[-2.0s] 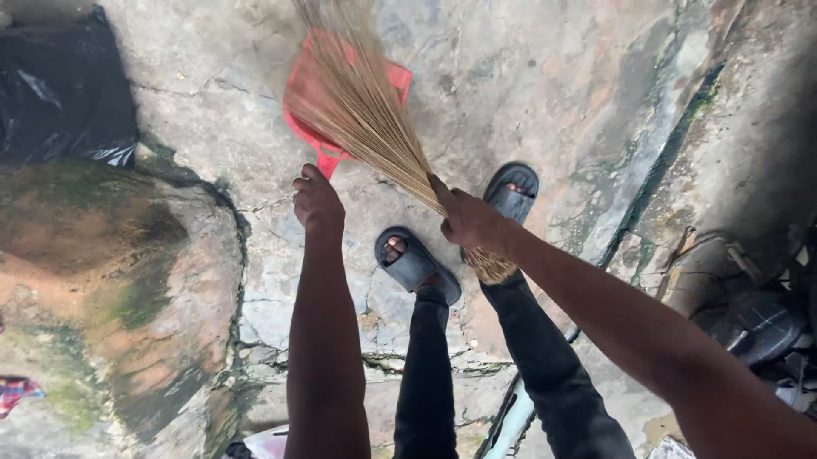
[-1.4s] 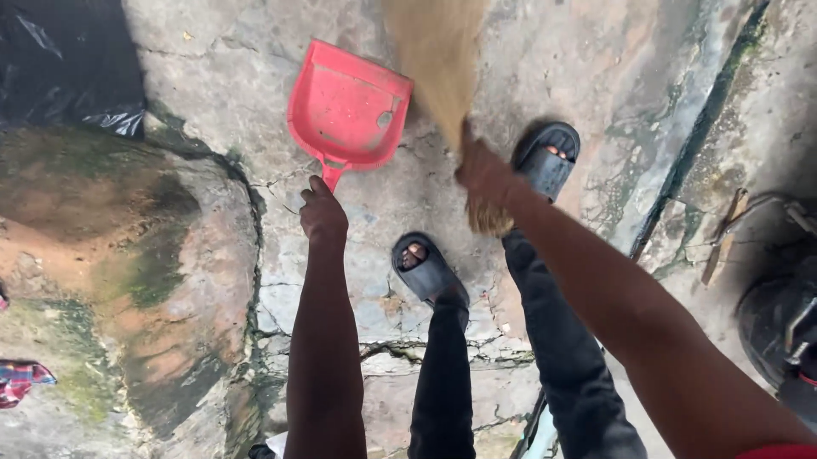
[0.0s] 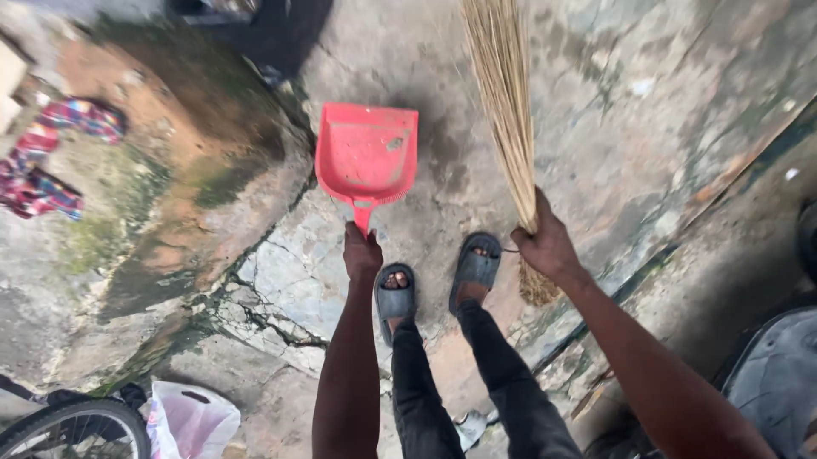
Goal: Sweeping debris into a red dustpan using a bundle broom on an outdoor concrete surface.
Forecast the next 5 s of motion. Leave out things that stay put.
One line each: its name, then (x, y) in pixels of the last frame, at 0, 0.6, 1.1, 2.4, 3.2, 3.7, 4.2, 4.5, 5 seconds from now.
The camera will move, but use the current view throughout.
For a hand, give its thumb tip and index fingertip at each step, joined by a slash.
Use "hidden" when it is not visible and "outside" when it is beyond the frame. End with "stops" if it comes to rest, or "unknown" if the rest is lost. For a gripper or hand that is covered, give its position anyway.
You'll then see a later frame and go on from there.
red plastic dustpan: (366, 156) (284, 13) outside (533, 18) (543, 21) (543, 21) (543, 21) (543, 21) hidden
straw bundle broom: (511, 134) (472, 12) outside (612, 56) outside hidden hidden hidden hidden
left hand: (371, 231)/(356, 226) (321, 111)/(310, 114) (259, 38)/(271, 55) (521, 58)/(504, 46) outside unknown
right hand: (516, 231)/(533, 182) (476, 132)/(495, 71) (437, 91)/(463, 47) (566, 103)/(588, 100) outside unknown

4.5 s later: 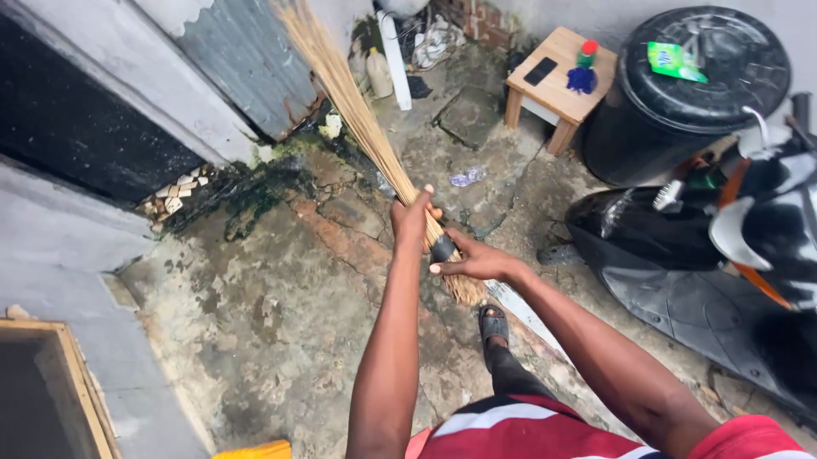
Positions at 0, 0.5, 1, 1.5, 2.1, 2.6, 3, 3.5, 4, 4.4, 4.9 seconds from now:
straw bundle broom: (383, 159) (342, 138) (330, 89) (375, 5) outside (442, 45) (427, 93) (428, 82) (429, 85) (434, 67) (435, 110)
small crumpled black plastic bag: (417, 87) (417, 87) (417, 87) (417, 87) (417, 87) (417, 87) (417, 87) (417, 87) (417, 72) (416, 61) (416, 61)
left hand: (429, 188)/(422, 195) (365, 124)/(378, 138) (359, 80)/(365, 91) (385, 33)/(393, 45) outside (431, 21)/(435, 27) (425, 65)/(427, 69) (415, 68)/(417, 74) (413, 76)/(416, 80) (410, 64)/(413, 69) (414, 75)/(417, 80)
right hand: (440, 268)/(443, 228) (429, 102)/(418, 103) (383, 32)/(392, 24) (378, 23)/(379, 30) outside (440, 54)/(443, 62) (426, 99)/(426, 105) (424, 91)/(434, 91) (439, 90)/(441, 91) (429, 76)/(437, 76) (436, 117)/(440, 122)

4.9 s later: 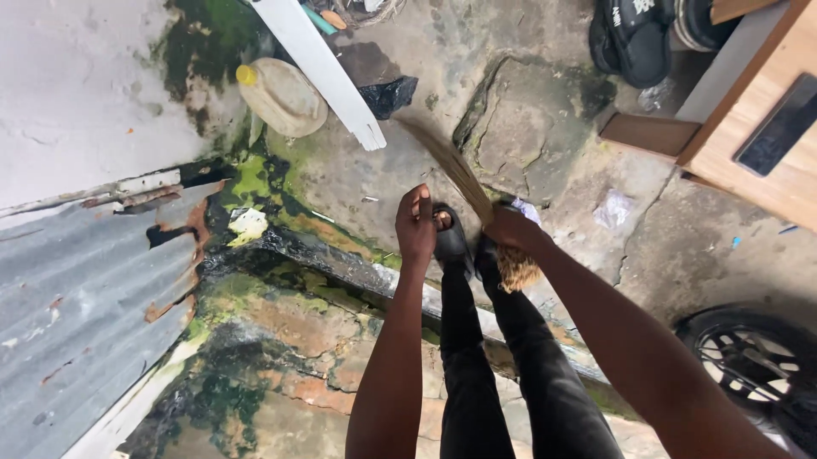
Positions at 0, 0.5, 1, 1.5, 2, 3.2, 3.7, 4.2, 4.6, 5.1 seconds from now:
straw bundle broom: (468, 191) (457, 132) (501, 142) (474, 138) (508, 172) (485, 168) (482, 186) (517, 124) (409, 139) (476, 136)
small crumpled black plastic bag: (388, 97) (385, 114) (390, 116) (385, 119) (403, 142) (395, 144) (405, 124) (403, 74) (403, 74) (385, 85)
left hand: (424, 193)/(430, 189) (428, 205)/(425, 197) (435, 212)/(431, 204) (466, 178)/(458, 167) (465, 208)/(456, 198) (446, 217)/(442, 209) (447, 210)/(443, 202) (444, 210)/(440, 202) (430, 200)/(430, 189) (406, 199)/(406, 191)
right hand: (487, 232)/(493, 228) (486, 161)/(483, 133) (549, 171)/(522, 138) (511, 160)/(499, 136) (570, 190)/(538, 165) (544, 194)/(533, 175) (511, 245)/(511, 213) (509, 161)/(515, 139) (466, 165)/(446, 134) (481, 176)/(483, 166)

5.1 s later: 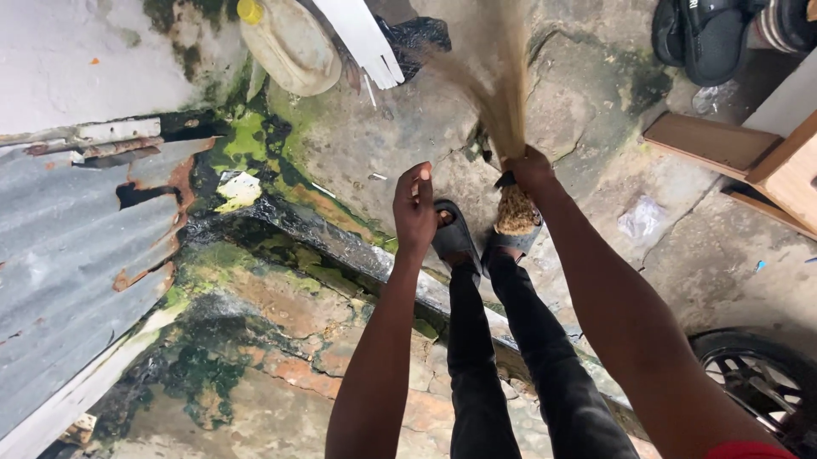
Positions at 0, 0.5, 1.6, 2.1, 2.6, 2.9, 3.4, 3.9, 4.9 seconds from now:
straw bundle broom: (504, 115) (460, 83) (538, 91) (521, 50) (566, 107) (555, 47) (540, 220) (623, 223) (630, 250)
small crumpled black plastic bag: (415, 45) (405, 50) outside outside (668, 114) (628, 117) (608, 226) (628, 243) (628, 243)
left hand: (426, 176)/(426, 167) (424, 166)/(426, 158) (427, 181)/(428, 173) (450, 127)/(450, 120) (527, 31)/(524, 30) (509, 39)/(506, 36) (543, 111)/(535, 109) (623, 204)/(616, 199) (634, 238)/(623, 235)
right hand: (504, 160)/(507, 149) (466, 114)/(471, 106) (526, 133)/(535, 127) (512, 85)/(502, 96) (532, 118)/(514, 116) (532, 77)/(516, 85) (508, 226)/(503, 221) (595, 240)/(586, 235) (604, 279)/(579, 274)

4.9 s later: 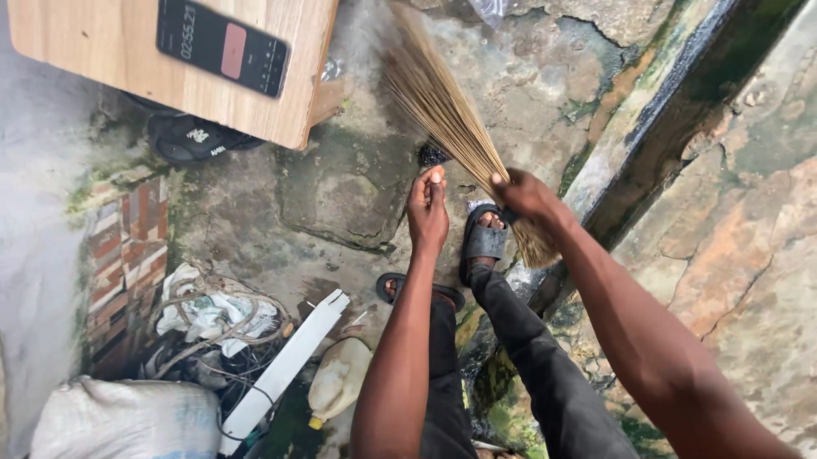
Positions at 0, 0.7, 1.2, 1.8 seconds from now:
straw bundle broom: (462, 134) (455, 106) (454, 178) (494, 173)
left hand: (435, 177)/(439, 169) (448, 182)/(451, 174) (446, 176)/(450, 169) (473, 205)/(474, 197)
right hand: (492, 175)/(498, 177) (484, 134)/(495, 149) (495, 224)/(504, 221) (531, 230)/(541, 209)

